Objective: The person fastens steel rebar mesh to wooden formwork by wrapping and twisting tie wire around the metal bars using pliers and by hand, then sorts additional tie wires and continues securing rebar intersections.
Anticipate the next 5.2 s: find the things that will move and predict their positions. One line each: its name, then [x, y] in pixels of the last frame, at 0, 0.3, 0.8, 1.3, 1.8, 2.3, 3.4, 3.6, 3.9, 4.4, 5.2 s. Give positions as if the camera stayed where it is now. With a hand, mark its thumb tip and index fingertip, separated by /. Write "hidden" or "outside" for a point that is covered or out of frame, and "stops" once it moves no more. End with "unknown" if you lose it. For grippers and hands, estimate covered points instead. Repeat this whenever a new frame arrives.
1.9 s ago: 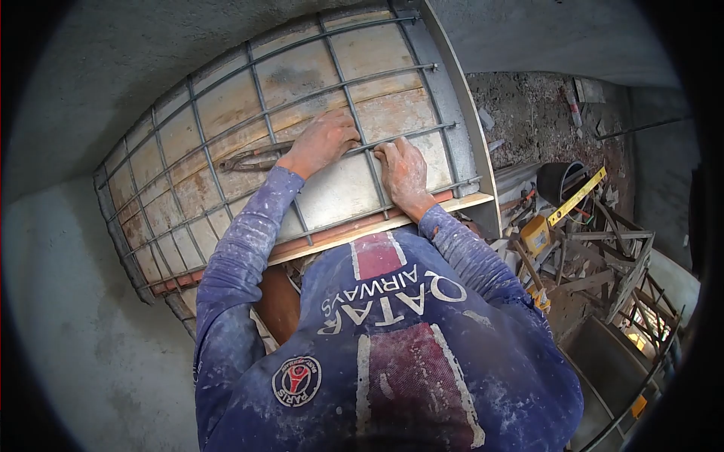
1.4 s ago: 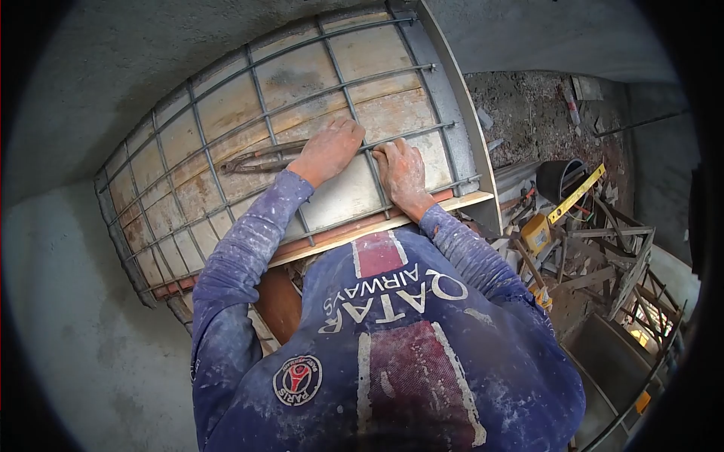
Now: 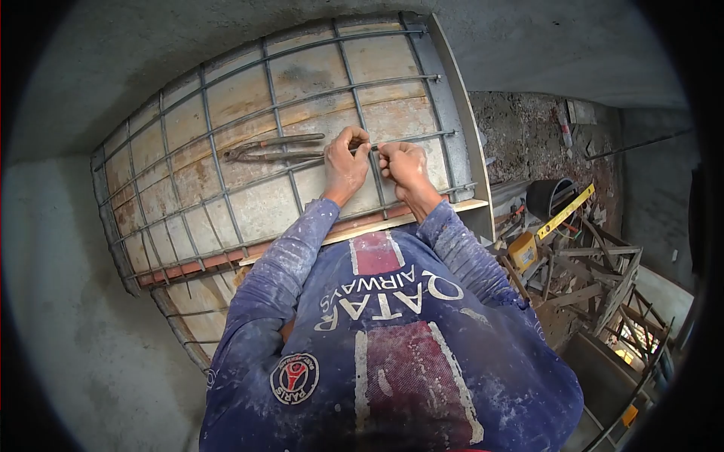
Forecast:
steel end-cutting pliers: [275, 148] [275, 148] [275, 148] [275, 148] [260, 148] [330, 80] [394, 139] [396, 143] [387, 155] [386, 158] [397, 150]
short tie wire: [373, 148] [367, 153] [362, 137] [373, 152] hidden hidden [360, 147] [359, 147] [353, 151] [352, 152] [360, 148]
left hand: [365, 144]/[362, 138] [365, 152]/[365, 135] [361, 148]/[345, 101] [365, 147]/[351, 103] [364, 145]/[360, 126] [361, 144]/[348, 116] [354, 143]/[348, 114] [354, 143]/[349, 115] [352, 144]/[351, 117] [353, 146]/[356, 117] [354, 147]/[362, 133]
right hand: [381, 147]/[380, 147] [369, 155]/[367, 153] [371, 137]/[372, 134] [379, 153]/[381, 162] [285, 150]/[270, 135] [366, 89]/[360, 82] [413, 139]/[413, 123] [415, 157]/[408, 130] [404, 169]/[400, 139] [387, 155]/[408, 168] [420, 161]/[420, 139]

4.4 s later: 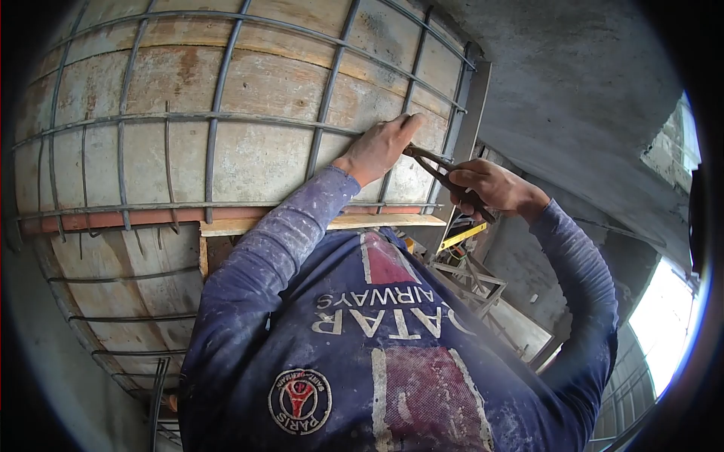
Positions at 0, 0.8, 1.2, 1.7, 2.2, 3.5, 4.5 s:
steel end-cutting pliers: [446, 177] [441, 168] [439, 167] [438, 176] [440, 165] [466, 205] [378, 210]
left hand: [394, 137]/[417, 115] [396, 139]/[410, 131] [389, 138]/[408, 127] [392, 137]/[409, 126] [392, 135]/[408, 127] [395, 138]/[414, 120] [338, 288]/[334, 280]
right hand: [454, 178]/[460, 195] [462, 190]/[468, 173] [460, 185]/[463, 171] [450, 201]/[456, 186] [462, 184]/[471, 165] [477, 209]/[471, 197] [387, 215]/[380, 199]

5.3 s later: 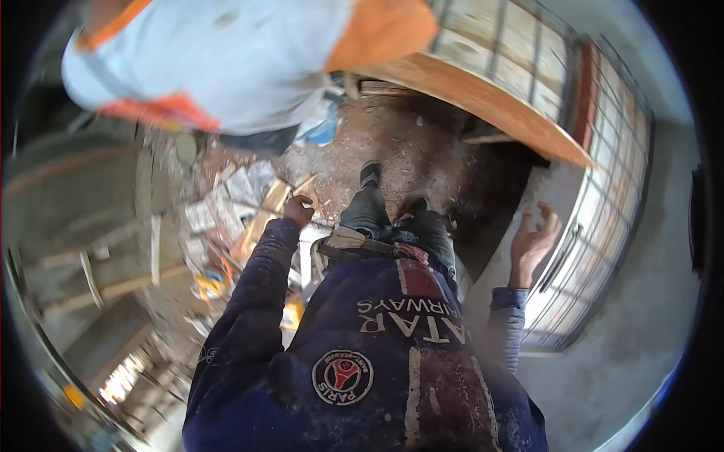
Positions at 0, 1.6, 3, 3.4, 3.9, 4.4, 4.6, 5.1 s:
bundle of tie wires: hidden hidden [180, 244] [216, 249] [403, 208] [514, 186] [514, 178] [513, 175]
left hand: [312, 211]/[312, 204] [335, 239]/[323, 249] [174, 247]/[176, 237] [210, 252]/[207, 230] [408, 227]/[406, 198] [487, 222]/[489, 213] [482, 209]/[483, 202] [488, 207]/[487, 201]
right hand: [527, 215]/[538, 206] [311, 137]/[309, 143] [188, 250]/[190, 238] [229, 258]/[233, 249] [420, 231]/[416, 223] [518, 211]/[512, 207] [516, 207]/[510, 202] [510, 206]/[504, 205]

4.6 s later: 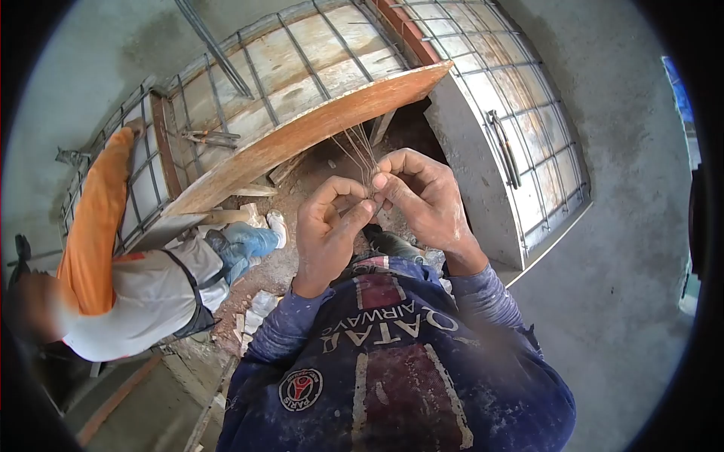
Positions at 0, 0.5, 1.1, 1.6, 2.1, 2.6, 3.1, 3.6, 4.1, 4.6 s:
bundle of tie wires: [364, 162] [359, 162] [367, 181] [379, 172] [370, 166] [341, 183] [341, 175] [360, 184] [366, 182] [382, 170]
left hand: [367, 202]/[365, 197] [369, 197]/[364, 195] [362, 203]/[361, 190] [368, 215]/[377, 208] [368, 201]/[378, 188] [346, 185]/[352, 184] [355, 201]/[357, 171] [356, 203]/[364, 176] [358, 203]/[360, 169] [374, 211]/[379, 176]
right hand: [381, 178]/[378, 178] [373, 184]/[373, 186] [393, 179]/[384, 181] [390, 177]/[383, 176] [380, 187]/[382, 181] [393, 175]/[393, 184] [397, 174]/[399, 176] [436, 159]/[423, 156] [450, 161]/[431, 162] [403, 172]/[409, 173]

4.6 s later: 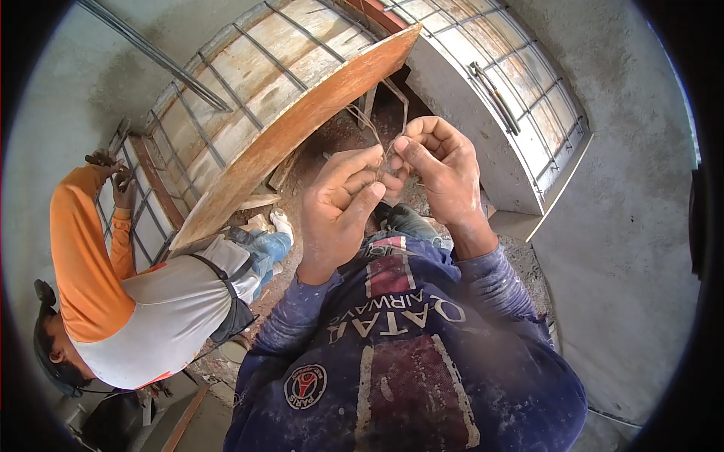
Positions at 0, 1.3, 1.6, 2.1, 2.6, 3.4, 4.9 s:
bundle of tie wires: [378, 142] [363, 148] [363, 138] [352, 131] [365, 148] [405, 136] hidden
thin tie wire: hidden hidden hidden [384, 125] [414, 149] [534, 106] [549, 119]
left hand: [380, 186]/[376, 149] [367, 182]/[352, 160] [370, 173]/[363, 147] [351, 143]/[367, 152] [301, 132]/[317, 152] [379, 117]/[371, 104] [526, 89]/[526, 88]
right hand: [400, 139]/[407, 138] [380, 168]/[398, 146] [390, 158]/[385, 134] [415, 137]/[400, 144] [475, 116]/[467, 119] [542, 114]/[529, 115] [559, 135]/[559, 134]

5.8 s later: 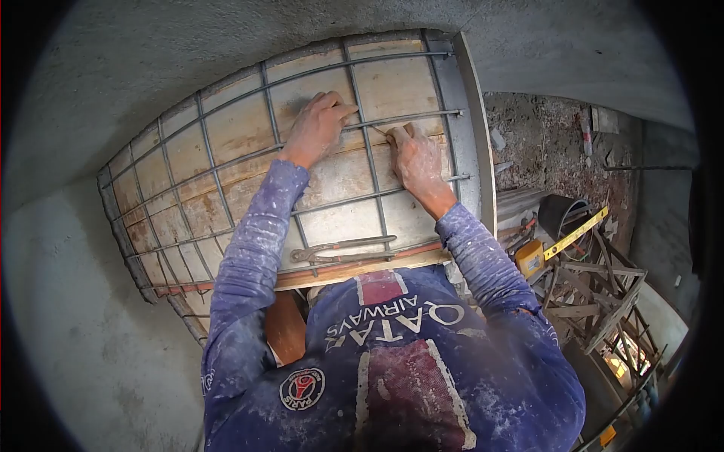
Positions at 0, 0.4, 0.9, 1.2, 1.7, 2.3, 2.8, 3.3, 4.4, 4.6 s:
steel end-cutting pliers: [343, 250] [343, 250] [343, 250] [343, 250] [343, 250] [343, 250] [343, 250] [343, 250] [332, 252] [386, 219]
thin tie wire: [378, 130] [365, 125] [366, 125] [359, 121] [363, 123] [368, 125] [363, 131] [368, 113] [377, 127] [382, 125]
left hand: [342, 117]/[350, 108] [352, 119]/[353, 111] [348, 117]/[352, 108] [343, 118]/[345, 112] [344, 115]/[346, 112] [359, 123]/[359, 106] [360, 130]/[362, 106] [359, 126]/[361, 104] [359, 124]/[363, 103] [358, 123]/[361, 98]
right hand: [397, 141]/[394, 135] [378, 134]/[380, 130] [375, 128]/[383, 122] [375, 128]/[383, 123] [374, 129]/[384, 124] [375, 133]/[388, 130] [371, 135]/[365, 144] [381, 107]/[384, 106] [347, 263]/[338, 243] [409, 235]/[391, 218]

